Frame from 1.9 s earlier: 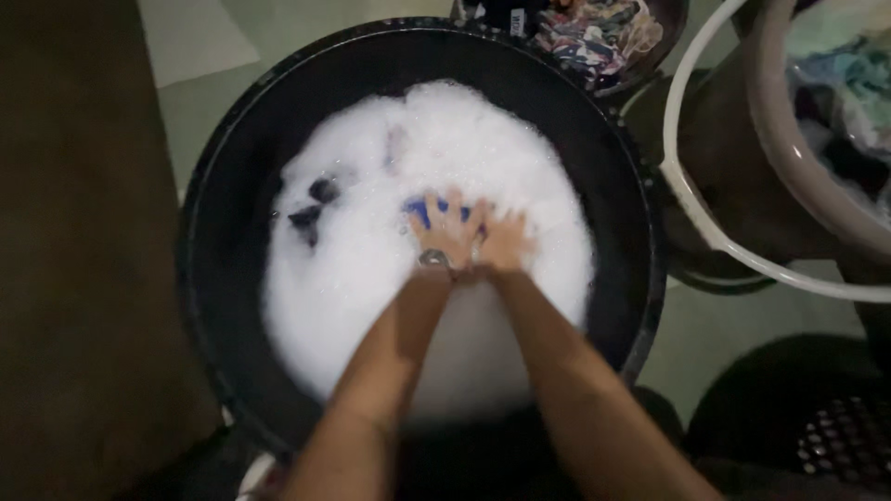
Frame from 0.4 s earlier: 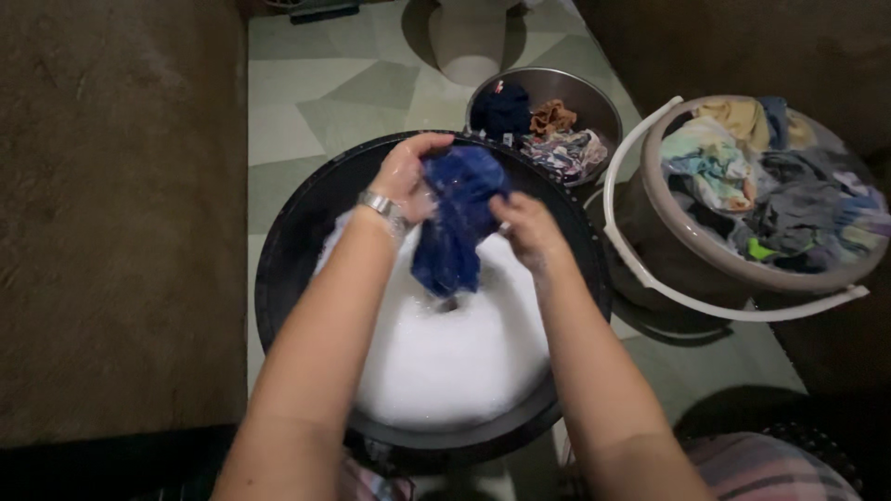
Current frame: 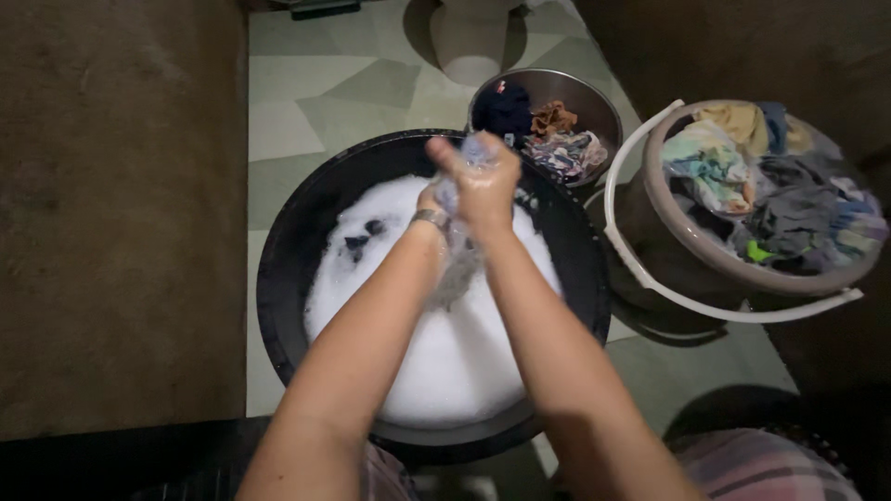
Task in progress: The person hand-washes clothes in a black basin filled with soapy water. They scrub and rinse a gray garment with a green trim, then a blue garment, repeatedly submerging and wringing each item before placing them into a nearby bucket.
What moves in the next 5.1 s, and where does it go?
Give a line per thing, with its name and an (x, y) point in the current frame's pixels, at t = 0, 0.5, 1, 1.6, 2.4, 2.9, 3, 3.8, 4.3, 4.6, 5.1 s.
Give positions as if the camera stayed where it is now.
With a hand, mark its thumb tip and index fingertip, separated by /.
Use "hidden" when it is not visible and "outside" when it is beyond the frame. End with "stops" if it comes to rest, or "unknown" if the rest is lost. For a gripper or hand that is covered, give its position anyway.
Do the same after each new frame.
blue garment: (465, 174) (474, 207) (472, 212) (456, 185) (435, 201) (467, 221) (469, 202) (461, 195) (465, 242) (464, 215) (464, 199)
left hand: (469, 165)/(483, 183) (460, 177)/(470, 193) (466, 150)/(481, 159) (464, 190)/(446, 151) (437, 164)/(464, 177) (474, 161)/(482, 178) (470, 144)/(482, 165) (424, 120)/(440, 123) (470, 183)/(481, 192) (456, 177)/(466, 192) (459, 133)/(476, 153)
right hand: (447, 140)/(471, 159) (445, 139)/(465, 172) (495, 135)/(498, 159) (508, 143)/(482, 152) (440, 143)/(453, 160) (453, 137)/(468, 165) (486, 115)/(485, 151) (478, 214)/(486, 187) (423, 149)/(448, 184) (437, 134)/(458, 170) (493, 103)/(487, 135)

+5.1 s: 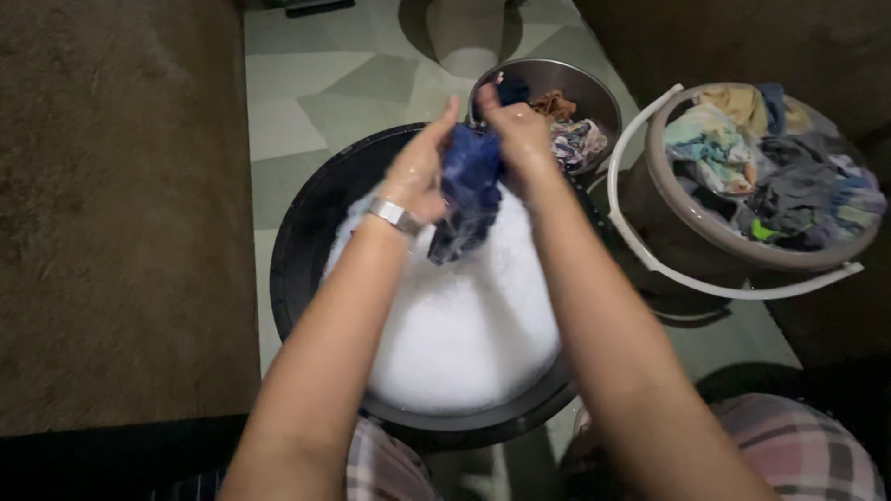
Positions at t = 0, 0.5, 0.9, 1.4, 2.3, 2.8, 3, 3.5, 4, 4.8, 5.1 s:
blue garment: (468, 188) (491, 178) (467, 188) (457, 183) (490, 187) (478, 222) (460, 180) (469, 186) (484, 183) (476, 176) (473, 173)
left hand: (461, 121)/(479, 140) (454, 135)/(469, 141) (447, 152)/(459, 159) (470, 166)/(479, 180) (443, 146)/(449, 149) (467, 152)/(483, 166) (472, 162)/(483, 175) (465, 127)/(477, 125) (465, 170)/(472, 173) (451, 108)/(482, 113) (449, 130)/(433, 122)
right hand: (493, 90)/(489, 122) (476, 173)/(490, 103) (488, 142)/(486, 141) (425, 153)/(463, 179) (494, 162)/(507, 107) (460, 101)/(481, 135) (436, 139)/(459, 170) (513, 168)/(497, 159) (433, 129)/(461, 144) (538, 168)/(504, 157) (513, 185)/(488, 176)

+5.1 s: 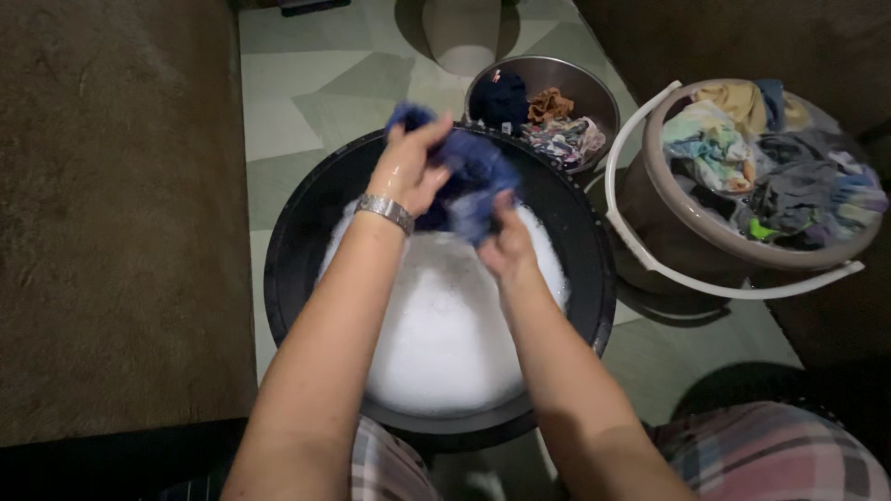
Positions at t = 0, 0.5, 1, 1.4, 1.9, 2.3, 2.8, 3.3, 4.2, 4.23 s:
blue garment: (464, 174) (463, 176) (445, 188) (433, 242) (439, 241) (473, 245) (443, 177) (436, 161) (439, 137) (446, 140)
left hand: (439, 131)/(422, 122) (463, 187)/(456, 176) (403, 129)/(413, 139) (442, 223)/(423, 213) (451, 282)/(445, 274) (467, 221)/(463, 225) (398, 137)/(399, 151) (412, 134)/(407, 142) (444, 130)/(434, 118) (448, 131)/(439, 116)
right hand: (504, 186)/(479, 177) (456, 143)/(452, 138) (491, 169)/(483, 178) (496, 252)/(501, 244) (464, 281)/(472, 257) (447, 267)/(462, 233) (466, 181)/(457, 165) (455, 157)/(446, 142) (454, 104)/(432, 118) (452, 102)/(433, 118)

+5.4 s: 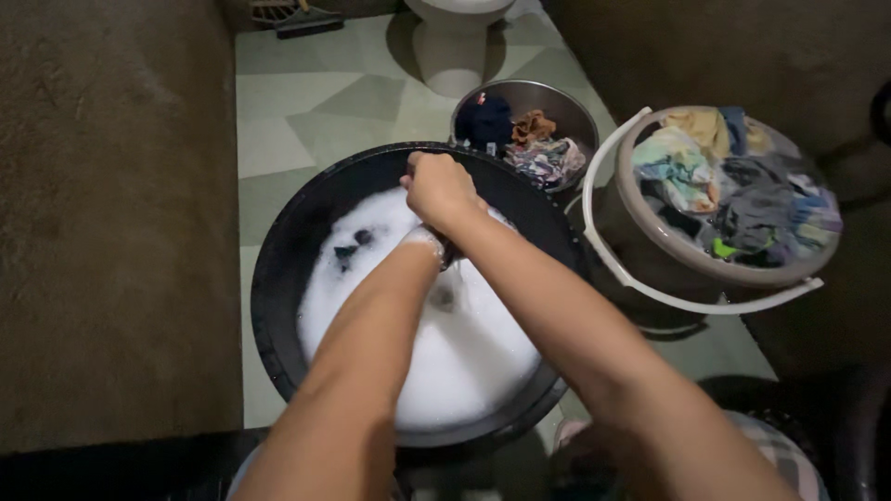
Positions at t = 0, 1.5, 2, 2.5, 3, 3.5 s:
blue garment: (448, 239) (750, 137) (752, 160) (720, 179) stops
left hand: (471, 230)/(473, 223) (645, 192)/(643, 197) (616, 221)/(613, 228) (562, 227)/(563, 229) (483, 229)/(484, 233) (383, 291)/(363, 256)
right hand: (406, 180)/(414, 174) (805, 126)/(809, 120) (740, 186)/(774, 171) (679, 201)/(697, 170) (645, 160)/(652, 146) (460, 245)/(461, 219)

